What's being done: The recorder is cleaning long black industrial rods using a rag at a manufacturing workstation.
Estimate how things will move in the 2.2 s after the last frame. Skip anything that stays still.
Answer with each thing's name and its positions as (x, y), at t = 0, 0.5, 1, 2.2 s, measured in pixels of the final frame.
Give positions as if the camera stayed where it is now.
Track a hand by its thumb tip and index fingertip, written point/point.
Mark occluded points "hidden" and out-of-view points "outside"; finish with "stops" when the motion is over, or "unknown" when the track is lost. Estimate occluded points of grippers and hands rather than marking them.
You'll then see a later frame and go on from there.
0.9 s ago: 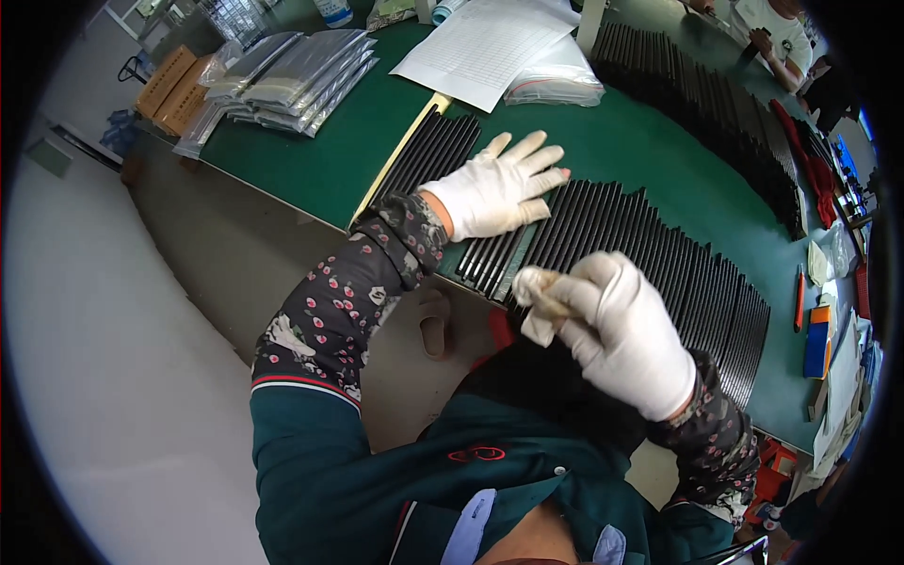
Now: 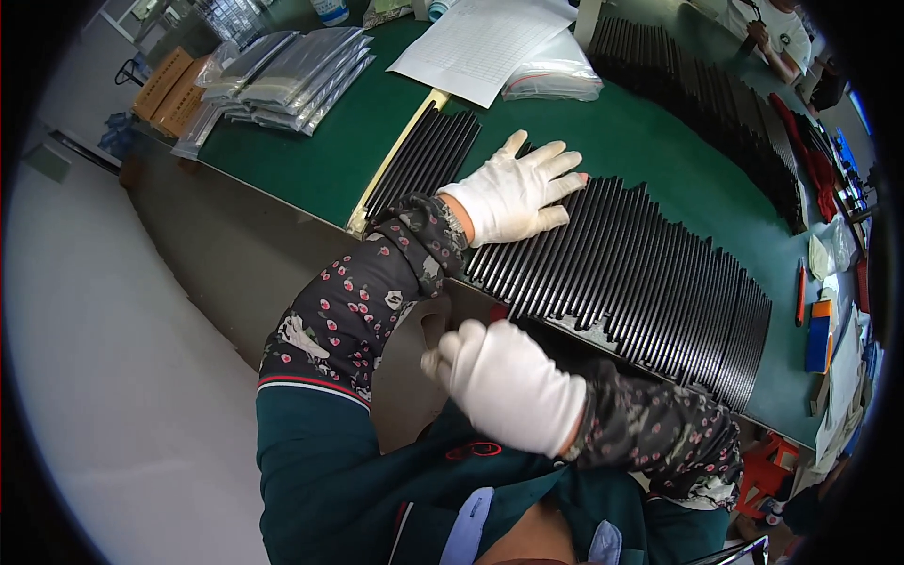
stained white rag: (431, 364) (616, 418) (776, 350) (715, 319)
left hand: (561, 219)/(577, 176) (504, 354)/(570, 290) (541, 385)/(603, 325) (600, 393)/(634, 361)
right hand: (453, 378)/(441, 358) (619, 440)/(625, 412) (770, 372)/(787, 358) (715, 382)/(716, 380)

